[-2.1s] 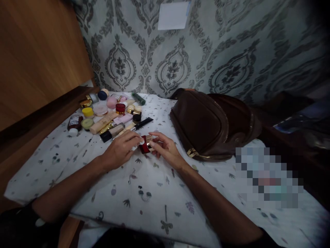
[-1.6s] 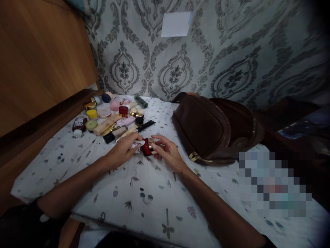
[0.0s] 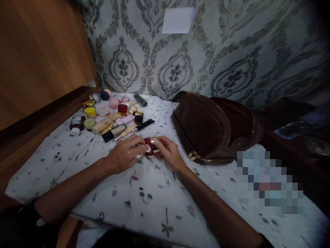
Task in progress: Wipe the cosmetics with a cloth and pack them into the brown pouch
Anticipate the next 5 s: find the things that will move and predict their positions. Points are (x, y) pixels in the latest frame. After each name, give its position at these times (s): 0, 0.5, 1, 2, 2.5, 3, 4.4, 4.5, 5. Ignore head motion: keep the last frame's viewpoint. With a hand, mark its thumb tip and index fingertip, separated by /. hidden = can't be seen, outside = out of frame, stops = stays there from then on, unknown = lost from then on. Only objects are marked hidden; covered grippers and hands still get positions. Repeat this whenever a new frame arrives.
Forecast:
red cosmetic bottle with gold collar: (151, 146) (148, 144) (149, 141) (151, 141) (149, 143) (151, 140) (156, 140) (157, 137) (152, 142)
small white cloth: (147, 148) (145, 145) (147, 149) (139, 139) (139, 145) (140, 146) (146, 146) (149, 149) (140, 143)
left hand: (142, 151)/(149, 150) (141, 147)/(148, 145) (140, 150)/(150, 151) (139, 139)/(143, 138) (142, 144)/(145, 144) (144, 145)/(144, 146) (144, 149)/(151, 147) (145, 152)/(153, 152) (142, 143)/(142, 144)
right hand: (153, 139)/(152, 142) (150, 145)/(149, 134) (154, 140)/(154, 135) (160, 137)/(151, 138) (157, 139)/(150, 138) (157, 141)/(154, 133) (152, 144)/(154, 136) (156, 140)/(154, 134) (160, 138)/(152, 132)

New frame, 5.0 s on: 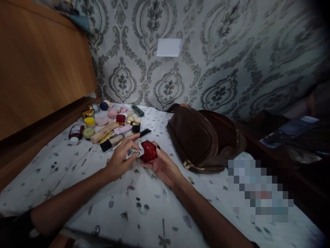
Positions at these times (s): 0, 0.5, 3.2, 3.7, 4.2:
small white cloth: (137, 152) (145, 153) hidden hidden hidden
brown leather pouch: (205, 139) (205, 139) (219, 136) (219, 136) (222, 142)
left hand: (139, 152)/(139, 153) (142, 158)/(145, 158) (199, 155)/(201, 152) (199, 156)/(201, 152) (201, 154)/(202, 150)
right hand: (156, 147)/(149, 141) (143, 160)/(151, 138) unknown

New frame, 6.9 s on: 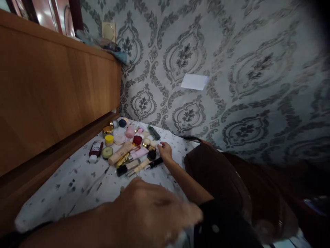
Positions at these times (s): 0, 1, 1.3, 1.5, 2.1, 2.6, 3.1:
small white cloth: hidden (143, 177) (141, 169) (142, 172) (147, 187) stops
green bottle: (154, 132) (160, 138) (153, 161) (157, 163) (150, 158) (139, 147) (134, 141)
left hand: (160, 210)/(170, 209) (146, 176)/(150, 173) (142, 165)/(144, 163) (146, 173)/(147, 171) (149, 188)/(151, 186) (149, 189)/(150, 188) (148, 190)/(149, 188)
right hand: (159, 145)/(160, 142) (160, 140)/(159, 145) (157, 167)/(154, 164) (160, 171)/(160, 165) (152, 164)/(154, 156) (144, 153)/(142, 145) (138, 146)/(139, 138)

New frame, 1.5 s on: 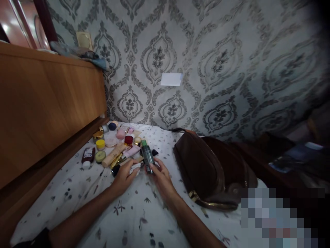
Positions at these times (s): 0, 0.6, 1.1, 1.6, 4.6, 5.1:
small white cloth: (135, 167) (141, 180) (142, 182) (143, 181) (144, 184) (132, 168)
green bottle: (147, 157) (141, 154) (131, 146) (125, 142) stops
frosted jar with gold lid: (104, 129) (104, 129) (104, 129) (104, 129) (115, 127) (149, 167)
left hand: (139, 168)/(140, 166) (143, 180)/(145, 178) (143, 182)/(145, 181) (143, 183)/(144, 181) (146, 183)/(146, 178) (135, 161)/(135, 159)
right hand: (150, 163)/(151, 158) (144, 159)/(145, 152) (136, 151)/(133, 144) (130, 145)/(130, 138) (108, 131)/(110, 122) (143, 180)/(146, 162)

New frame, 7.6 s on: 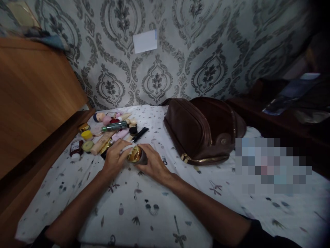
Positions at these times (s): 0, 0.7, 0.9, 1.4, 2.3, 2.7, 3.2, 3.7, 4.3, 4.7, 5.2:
small white cloth: (128, 148) (128, 148) (129, 150) (128, 151) (128, 150) (129, 148) (125, 149) (128, 149) (135, 147) (137, 148) (133, 147)
frosted jar with gold lid: (138, 155) (138, 154) (139, 154) (138, 155) (141, 151) (142, 151) (137, 157) (137, 157) (139, 154) (145, 149) (145, 148)
left hand: (131, 147)/(132, 146) (128, 146)/(130, 146) (130, 148)/(132, 148) (129, 146)/(133, 146) (131, 146)/(133, 146) (132, 150)/(134, 143) (128, 149)/(132, 147) (127, 150)/(134, 148) (129, 152)/(139, 151) (130, 155)/(142, 153) (129, 151)/(138, 153)
right hand: (136, 163)/(134, 148) (136, 163)/(134, 147) (136, 162)/(135, 145) (137, 163)/(133, 146) (137, 160)/(139, 141) (139, 159)/(139, 141) (139, 164)/(135, 151) (138, 165)/(134, 148) (137, 162)/(136, 145) (137, 157)/(142, 144) (138, 154)/(142, 145)

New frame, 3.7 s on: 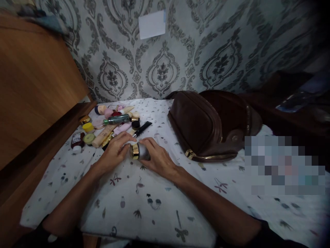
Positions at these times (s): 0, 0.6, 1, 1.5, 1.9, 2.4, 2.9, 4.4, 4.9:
small white cloth: (130, 143) (138, 141) (140, 143) (136, 141) (133, 140) (132, 140) (131, 143) (140, 145) (138, 146)
frosted jar with gold lid: (140, 152) (142, 148) (148, 144) (148, 143) (144, 144) (145, 146) (147, 147) (148, 146) (146, 148)
left hand: (130, 144)/(137, 142) (131, 146)/(142, 146) (133, 149)/(145, 148) (131, 145)/(141, 148) (129, 144)/(138, 148) (128, 143)/(135, 147) (131, 144)/(134, 145) (134, 150)/(146, 140) (134, 148)/(143, 146)
right hand: (141, 159)/(136, 142) (140, 156)/(139, 139) (140, 152)/(144, 139) (141, 148)/(145, 139) (146, 147)/(143, 139) (150, 150)/(144, 144) (147, 156)/(142, 146) (143, 155)/(143, 138) (143, 158)/(141, 138)

